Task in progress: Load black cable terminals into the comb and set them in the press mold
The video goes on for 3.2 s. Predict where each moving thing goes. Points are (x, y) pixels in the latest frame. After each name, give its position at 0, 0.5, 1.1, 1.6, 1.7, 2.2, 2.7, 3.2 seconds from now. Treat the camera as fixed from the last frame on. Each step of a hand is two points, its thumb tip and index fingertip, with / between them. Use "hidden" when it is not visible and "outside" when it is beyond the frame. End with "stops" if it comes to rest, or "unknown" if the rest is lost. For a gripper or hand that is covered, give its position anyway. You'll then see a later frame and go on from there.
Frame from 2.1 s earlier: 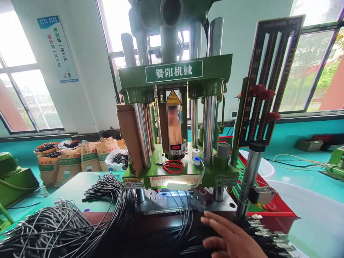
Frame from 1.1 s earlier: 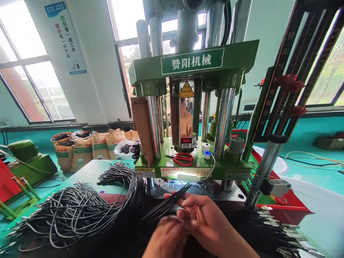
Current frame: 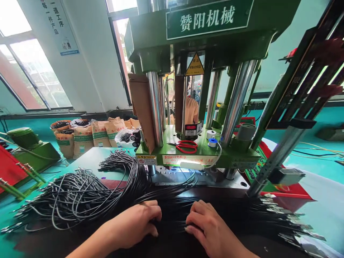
left hand: (152, 231)/(159, 228) (153, 231)/(155, 230) (153, 229)/(157, 230) (154, 230)/(155, 227) (154, 231)/(156, 227) (152, 246)/(150, 234) (155, 242)/(151, 236) (161, 230)/(155, 237)
right hand: (191, 226)/(191, 232) (190, 226)/(184, 226) (196, 227)/(187, 228) (191, 223)/(185, 223) (189, 225)/(185, 224) (189, 224)/(183, 226) (184, 225)/(181, 224) (182, 213)/(182, 223)

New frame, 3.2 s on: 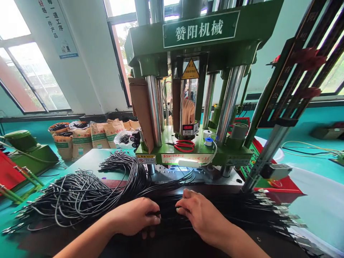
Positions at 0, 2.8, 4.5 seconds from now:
bunch of black cables with terminals: (169, 213) (209, 225) (216, 230)
left hand: (161, 223)/(155, 230) (226, 229)/(218, 230) (237, 238)/(230, 240)

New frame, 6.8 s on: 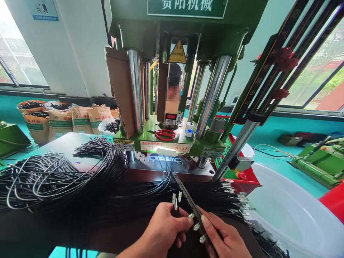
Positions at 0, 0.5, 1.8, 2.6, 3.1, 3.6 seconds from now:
dark metal comb bar: (193, 209) (203, 211) hidden hidden hidden (195, 222)
bunch of black cables with terminals: (178, 208) (188, 218) (192, 228) (191, 229) (189, 234) (188, 240)
left hand: (194, 220)/(189, 221) (189, 204)/(187, 210) (190, 210)/(186, 214) (182, 201)/(182, 209) (182, 205)/(181, 217) (161, 179)/(159, 193)
right hand: (201, 219)/(191, 208) (212, 218)/(199, 212) unknown

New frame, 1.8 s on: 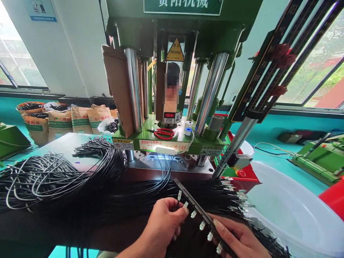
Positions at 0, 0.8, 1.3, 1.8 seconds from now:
bunch of black cables with terminals: (191, 226) (190, 227) (188, 232) (187, 237)
left hand: (189, 208)/(185, 212) (181, 199)/(181, 207) (181, 203)/(180, 215) (160, 177)/(158, 191)

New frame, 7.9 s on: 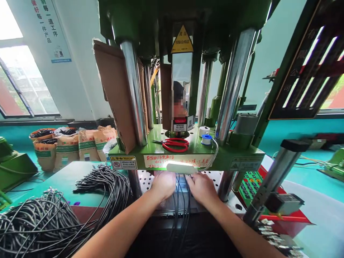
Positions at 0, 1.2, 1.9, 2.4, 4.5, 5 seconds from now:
left hand: (178, 178)/(176, 175) (169, 185)/(172, 174) (171, 184)/(173, 176) (172, 182)/(177, 175) unknown
right hand: (189, 176)/(190, 178) (182, 179)/(180, 179) (175, 179)/(175, 177) (180, 181)/(180, 177) unknown

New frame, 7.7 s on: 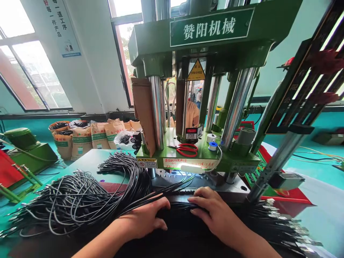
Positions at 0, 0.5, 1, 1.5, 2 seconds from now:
left hand: (165, 227)/(168, 211) (163, 224)/(167, 212) (164, 221)/(166, 213) (164, 214)/(165, 210) (167, 211)/(169, 207)
right hand: (193, 210)/(186, 202) (188, 205)/(189, 211) (188, 214)/(184, 212) (186, 217)/(187, 214) (188, 216)/(186, 210)

